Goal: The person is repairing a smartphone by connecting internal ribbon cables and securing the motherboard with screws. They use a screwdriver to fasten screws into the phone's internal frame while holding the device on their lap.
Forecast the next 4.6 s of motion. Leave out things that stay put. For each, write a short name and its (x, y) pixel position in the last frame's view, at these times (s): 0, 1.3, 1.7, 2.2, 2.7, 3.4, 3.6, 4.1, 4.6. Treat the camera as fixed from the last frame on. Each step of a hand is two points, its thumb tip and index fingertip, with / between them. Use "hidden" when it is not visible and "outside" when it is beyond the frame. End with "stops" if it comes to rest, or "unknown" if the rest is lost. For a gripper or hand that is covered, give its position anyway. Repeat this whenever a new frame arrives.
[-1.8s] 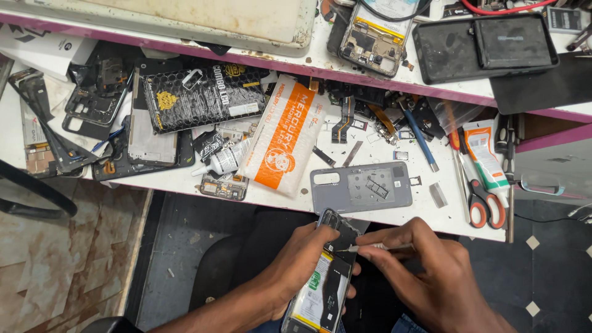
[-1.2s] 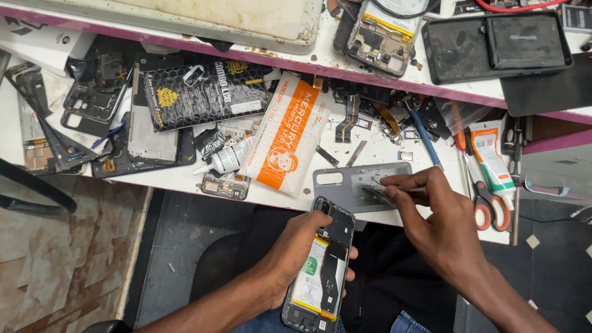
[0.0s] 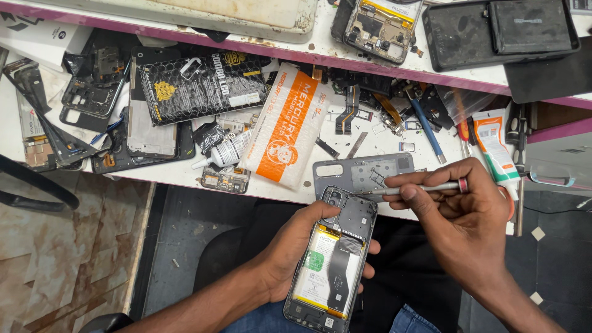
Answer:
opened smartphone with exposed battery: (331, 262) (329, 262) (325, 269) (328, 272) (330, 277) (326, 273) (325, 272) (324, 263) (328, 264)
silver precision screwdriver with red cap: (412, 190) (411, 208) (404, 211) (406, 207) (400, 203) (398, 186) (394, 183) (408, 185) (393, 190)
left hand: (332, 207)/(368, 228) (338, 215)/(357, 224) (337, 219)/(353, 229) (340, 225)/(356, 236) (344, 231)/(358, 242) (338, 223)/(352, 236) (337, 222)/(352, 235) (329, 209)/(356, 228) (332, 208)/(362, 232)
right hand: (414, 188)/(428, 182) (396, 208)/(415, 200) (383, 216)/(396, 199) (385, 211)/(415, 200) (386, 217)/(408, 194) (389, 183)/(402, 180) (384, 183)/(394, 181) (414, 177)/(422, 176) (402, 180)/(402, 179)

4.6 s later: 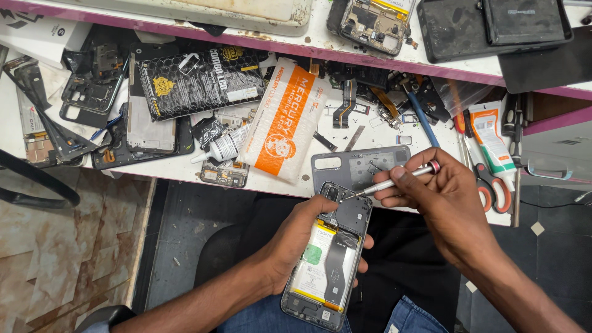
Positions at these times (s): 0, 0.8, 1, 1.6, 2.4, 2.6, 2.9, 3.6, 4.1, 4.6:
opened smartphone with exposed battery: (327, 256) (326, 254) (326, 254) (327, 263) (325, 264) (327, 269) stops
silver precision screwdriver with red cap: (391, 182) (395, 184) (390, 198) (388, 206) (395, 207) (388, 209) (412, 175) (407, 182) (398, 191) (397, 192)
left hand: (331, 201)/(361, 225) (331, 202)/(357, 223) (333, 205)/(351, 219) (340, 217)/(359, 228) (338, 218)/(356, 232) (340, 223)/(358, 238) (337, 221)/(355, 239) (344, 224)/(357, 240) stops
right hand: (400, 172)/(400, 172) (397, 180)/(406, 176) (390, 199)/(404, 191) (384, 229)/(389, 184) (372, 220)/(390, 192) (382, 219)/(389, 201) (402, 174)/(419, 168) (408, 176)/(421, 169) (398, 186)/(410, 180) (397, 188)/(406, 182)

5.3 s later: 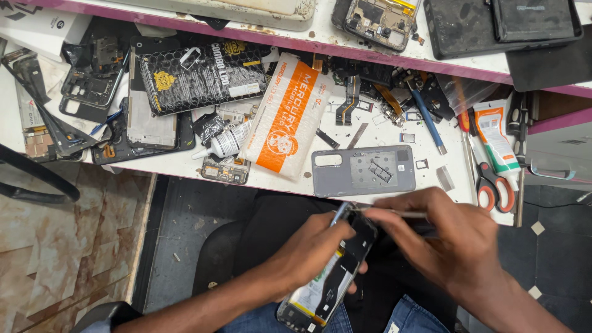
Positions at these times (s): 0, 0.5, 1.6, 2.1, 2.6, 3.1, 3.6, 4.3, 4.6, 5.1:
opened smartphone with exposed battery: (329, 269) (327, 270) (335, 280) (333, 278) (328, 260) stops
silver precision screwdriver with red cap: (395, 213) (387, 199) (405, 164) (400, 157) (398, 192) stops
left hand: (349, 222)/(360, 237) (349, 224)/(360, 240) (357, 244)/(363, 262) (355, 216)/(366, 256) (318, 184)/(359, 220) (321, 186)/(355, 220) (326, 187)/(358, 232) (329, 190)/(360, 236) (329, 190)/(359, 241) (332, 191)/(360, 242)
right hand: (379, 213)/(397, 200) (379, 228)/(393, 183) (409, 167)/(415, 164) (406, 161)/(411, 157) (406, 186)/(410, 181) (402, 190)/(404, 183) (402, 188)/(405, 181) (407, 184)/(408, 178) stops

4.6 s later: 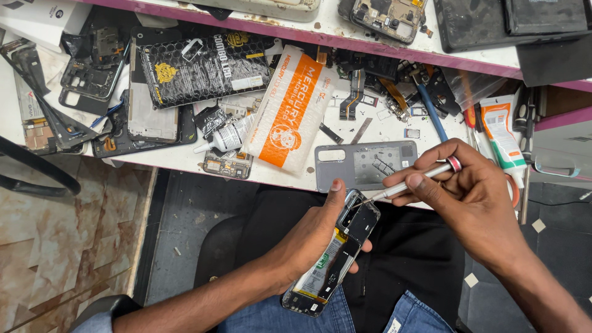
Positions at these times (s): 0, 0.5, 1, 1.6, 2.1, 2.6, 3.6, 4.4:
silver precision screwdriver with red cap: (405, 184) (406, 185) (407, 187) (391, 214) (396, 217) (398, 209) (423, 148) (421, 154)
left hand: (336, 182)/(364, 233) (339, 183)/(365, 235) (336, 182)/(361, 234) (332, 182)/(370, 226) (330, 185)/(372, 224) (338, 186)/(371, 235) (334, 182)/(358, 238) (325, 173)/(361, 217)
right hand: (416, 176)/(416, 170) (416, 175)/(417, 169) (414, 182)/(417, 173) (387, 234)/(404, 207) (372, 227)/(389, 193) (392, 227)/(406, 199) (432, 151)/(435, 145) (434, 155)/(435, 148)

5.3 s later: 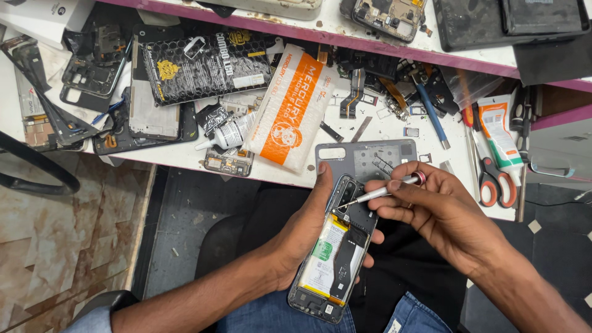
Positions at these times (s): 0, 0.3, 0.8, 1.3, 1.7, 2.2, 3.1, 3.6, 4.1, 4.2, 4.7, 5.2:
opened smartphone with exposed battery: (334, 248) (334, 247) (334, 245) (336, 243) (344, 235) (352, 230) (355, 239) (353, 238) (354, 235) (356, 238) (348, 237) (347, 240)
silver precision screwdriver with red cap: (382, 191) (384, 189) (393, 188) (393, 206) (399, 207) (420, 209) (412, 212) (414, 217) (417, 230) (414, 233) (400, 210) (396, 212)
left hand: (318, 165)/(374, 201) (320, 166)/(372, 199) (324, 168)/(371, 208) (333, 177)/(373, 210) (339, 196)/(365, 212) (346, 204)/(360, 208) (340, 199)/(380, 211) (343, 196)/(376, 206) (355, 220)/(369, 213) (358, 224)/(371, 218) (353, 221)/(360, 216) (351, 226)/(366, 215)
right hand: (397, 183)/(391, 180) (397, 182)/(391, 178) (400, 188)/(402, 176) (395, 213)/(401, 205) (401, 213)/(410, 205) (419, 207)/(437, 200) (413, 212)/(427, 206) (411, 218)/(425, 209) (405, 227)/(424, 215) (391, 232)/(419, 210) (392, 231)/(410, 187) (378, 225)/(395, 195)

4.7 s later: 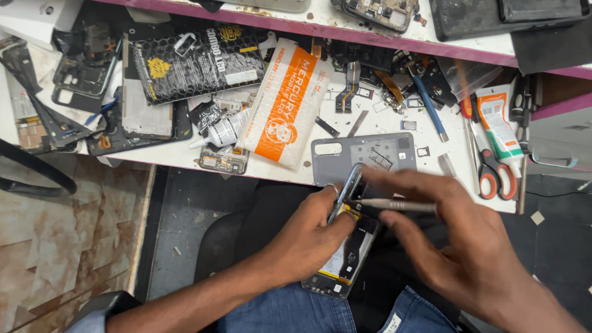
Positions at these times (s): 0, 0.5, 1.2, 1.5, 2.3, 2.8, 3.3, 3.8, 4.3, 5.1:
opened smartphone with exposed battery: (345, 233) (344, 236) (340, 255) (342, 246) (334, 223) (325, 201) (324, 202) (322, 207) stops
silver precision screwdriver with red cap: (395, 205) (393, 208) (390, 221) (414, 193) (403, 148) (430, 160) (417, 168) (414, 169) (412, 174) (404, 193)
left hand: (350, 217)/(357, 212) (348, 222)/(363, 211) (350, 237)/(359, 232) (352, 222)/(365, 220) (338, 202)/(348, 201) (336, 185)/(336, 171) (338, 188)/(336, 173) (342, 187)/(338, 176) (349, 190)/(343, 179) (343, 192)/(337, 177)
right hand: (388, 227)/(405, 182) (375, 221)/(391, 190) (375, 230)/(387, 219) (406, 191)/(420, 188) (416, 150)/(412, 147) (434, 160)/(442, 151) (423, 167)/(427, 154) (421, 168)/(424, 156) (418, 176)/(421, 162) (404, 200)/(410, 187)

